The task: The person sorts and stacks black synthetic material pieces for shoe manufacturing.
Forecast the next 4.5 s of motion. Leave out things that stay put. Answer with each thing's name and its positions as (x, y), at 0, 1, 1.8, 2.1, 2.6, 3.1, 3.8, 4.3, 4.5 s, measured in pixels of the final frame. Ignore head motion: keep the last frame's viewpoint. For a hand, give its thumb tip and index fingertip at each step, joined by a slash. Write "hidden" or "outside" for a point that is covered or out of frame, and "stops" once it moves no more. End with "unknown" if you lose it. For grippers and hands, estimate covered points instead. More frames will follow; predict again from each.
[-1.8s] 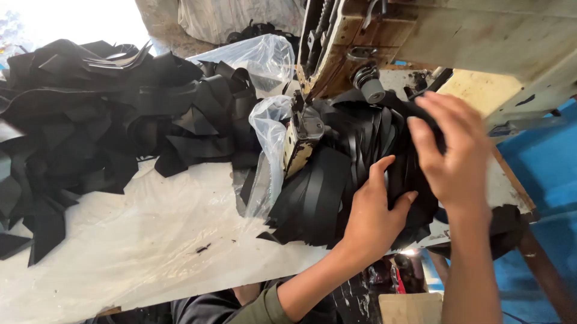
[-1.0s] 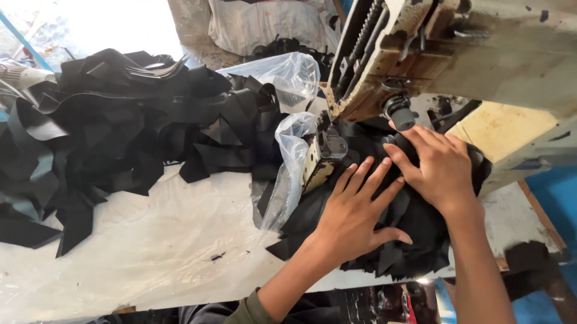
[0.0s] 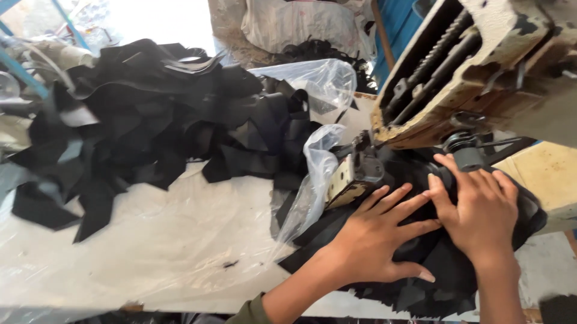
heap of loose black strips: (158, 121) (180, 143) (194, 159) (187, 167) (187, 167) (202, 164) (160, 179) stops
large stack of aligned black strips: (419, 232) (394, 242) stops
left hand: (427, 277)/(435, 222) (127, 200)/(81, 175) (182, 271)/(193, 251) (177, 270)/(172, 256) (153, 109)/(107, 19) (143, 102)/(148, 75) (179, 263)/(188, 240) (188, 249)/(166, 226) (173, 238)/(141, 216)
right hand: (436, 181)/(444, 160) (230, 301)/(228, 278) (236, 292)/(233, 281) (236, 291)/(232, 281) (236, 285)/(233, 274) (238, 283)/(235, 275) (231, 282)/(235, 267) (242, 284)/(242, 269) (248, 284)/(247, 271)

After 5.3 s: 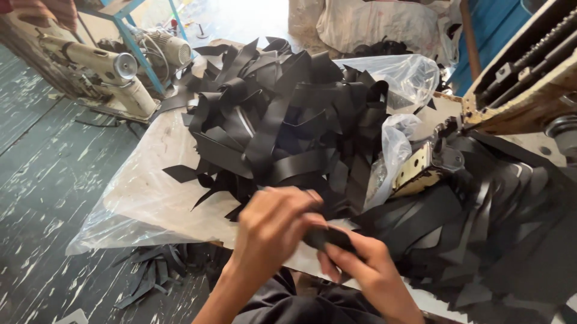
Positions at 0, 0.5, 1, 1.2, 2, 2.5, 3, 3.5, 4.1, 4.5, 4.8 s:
thick bundle of black strips: (323, 237) (366, 224) (404, 227) (398, 231) (402, 233) (359, 225) (371, 244) (372, 256) (374, 253) (408, 243) (391, 236)
left hand: (309, 216)/(313, 199) (305, 169)/(307, 158) (289, 198)/(274, 164) (287, 185)/(283, 164) (269, 155)/(272, 145) (375, 228)/(363, 189) (325, 251)/(380, 200) (345, 254)/(373, 221) (349, 260)/(377, 213) (279, 189)/(276, 178) (288, 180)/(300, 162)
right hand: (332, 248)/(319, 248) (370, 217)/(342, 214) (408, 220)/(394, 214) (402, 218)/(385, 217) (409, 222)/(392, 222) (348, 254)/(351, 234) (351, 265)/(338, 249) (362, 268)/(354, 269) (370, 273)/(365, 257) (420, 271)/(399, 240) (387, 244)/(373, 244)

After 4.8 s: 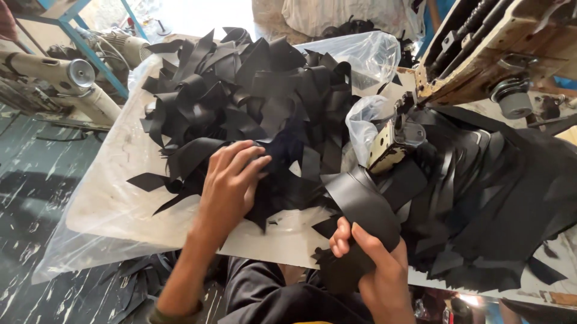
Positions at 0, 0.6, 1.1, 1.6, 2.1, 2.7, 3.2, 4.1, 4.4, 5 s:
thick bundle of black strips: (362, 221) (365, 216) (365, 213) (369, 215) (375, 222) (367, 202) (371, 208) (362, 208) (349, 200) (325, 199)
left hand: (257, 176)/(266, 157) (260, 181)/(280, 148) (265, 173)/(277, 150) (266, 74)/(256, 67) (300, 114)/(294, 101) (350, 252)/(367, 212) (265, 184)/(262, 166) (265, 151)/(252, 121) (307, 222)/(315, 164) (317, 209)/(309, 158)
right hand: (359, 229)/(346, 230) (358, 223)/(345, 225) (357, 222)/(345, 226) (360, 213)/(342, 215) (364, 220)/(349, 216) (385, 209)/(361, 200) (357, 209)/(349, 204) (350, 207)/(336, 208) (326, 216)/(338, 190) (352, 227)/(336, 202)

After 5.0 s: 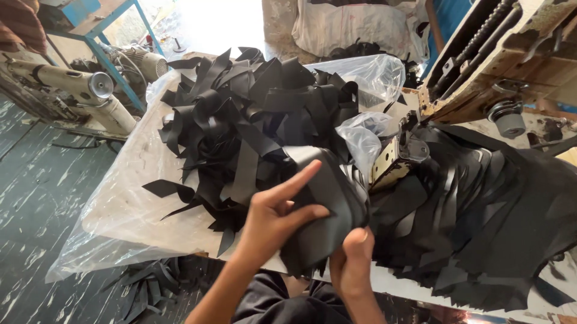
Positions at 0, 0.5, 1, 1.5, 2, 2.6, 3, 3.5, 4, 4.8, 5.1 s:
thick bundle of black strips: (332, 205) (363, 212) (350, 220) (358, 216) (349, 214) (361, 215) (325, 216) (379, 223) (367, 221) (353, 219) (359, 219)
left hand: (325, 214)/(319, 164) (278, 210)/(283, 188) (291, 229)/(294, 175) (277, 197)/(267, 172) (305, 266)/(335, 242) (252, 195)/(241, 191) (309, 289)/(318, 273) (312, 209)/(304, 182) (294, 255)/(298, 227) (259, 160)/(244, 125) (264, 166)/(273, 161)
right hand: (358, 233)/(342, 209) (374, 206)/(356, 197) (335, 224)/(330, 226) (357, 211)/(350, 210) (348, 205)/(338, 206) (354, 221)/(345, 206) (345, 253)/(338, 223) (381, 227)/(372, 222) (374, 219)/(367, 218) (363, 223)/(358, 219) (347, 221)/(347, 214)

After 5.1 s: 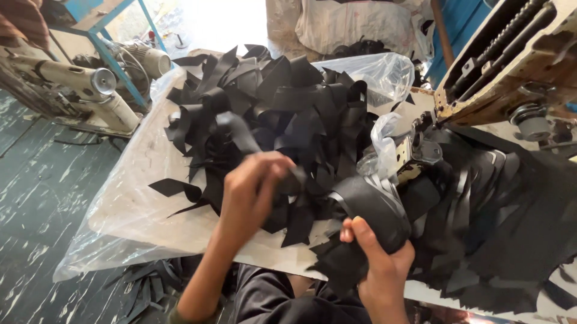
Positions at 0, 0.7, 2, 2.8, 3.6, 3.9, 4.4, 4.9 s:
thick bundle of black strips: (370, 221) (363, 224) (340, 206) (362, 226) (373, 226) (349, 228) (361, 226) (358, 211)
left hand: (275, 166)/(284, 162) (258, 204)/(255, 199) (321, 215)/(311, 165) (270, 183)/(278, 158) (291, 171)/(286, 155) (326, 228)/(339, 209) (273, 174)/(284, 163) (299, 213)/(319, 206)
right hand: (359, 222)/(357, 215) (354, 216)/(351, 216) (309, 243)/(330, 210) (383, 219)/(374, 221) (378, 228)/(368, 218) (354, 227)/(354, 211) (359, 228)/(354, 222) (353, 224)/(365, 200)

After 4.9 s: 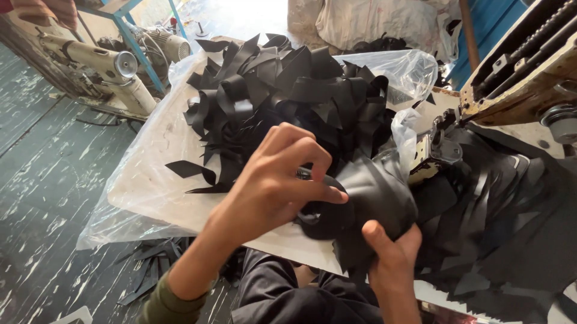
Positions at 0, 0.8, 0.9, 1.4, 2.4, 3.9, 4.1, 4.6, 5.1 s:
thick bundle of black strips: (374, 205) (371, 210) (357, 206) (431, 239) (495, 212) (466, 195) stops
small bunch of black strips: hidden hidden hidden hidden hidden (246, 126) (247, 131) (340, 182) (334, 211)
left hand: (319, 201)/(342, 195) (329, 233)/(330, 175) (338, 246)/(344, 184) (356, 266)/(358, 215) (476, 240)/(461, 217) (246, 129)/(240, 127) (249, 108)/(240, 105) (338, 241)/(347, 199) (321, 217)/(330, 177)
right hand: (368, 218)/(381, 195) (370, 220)/(378, 203) (347, 235)/(363, 202) (423, 279)/(413, 238) (529, 174)/(556, 164) (324, 219)/(319, 214) (328, 210)/(319, 205) (355, 195)/(328, 195) (345, 207)/(317, 222)

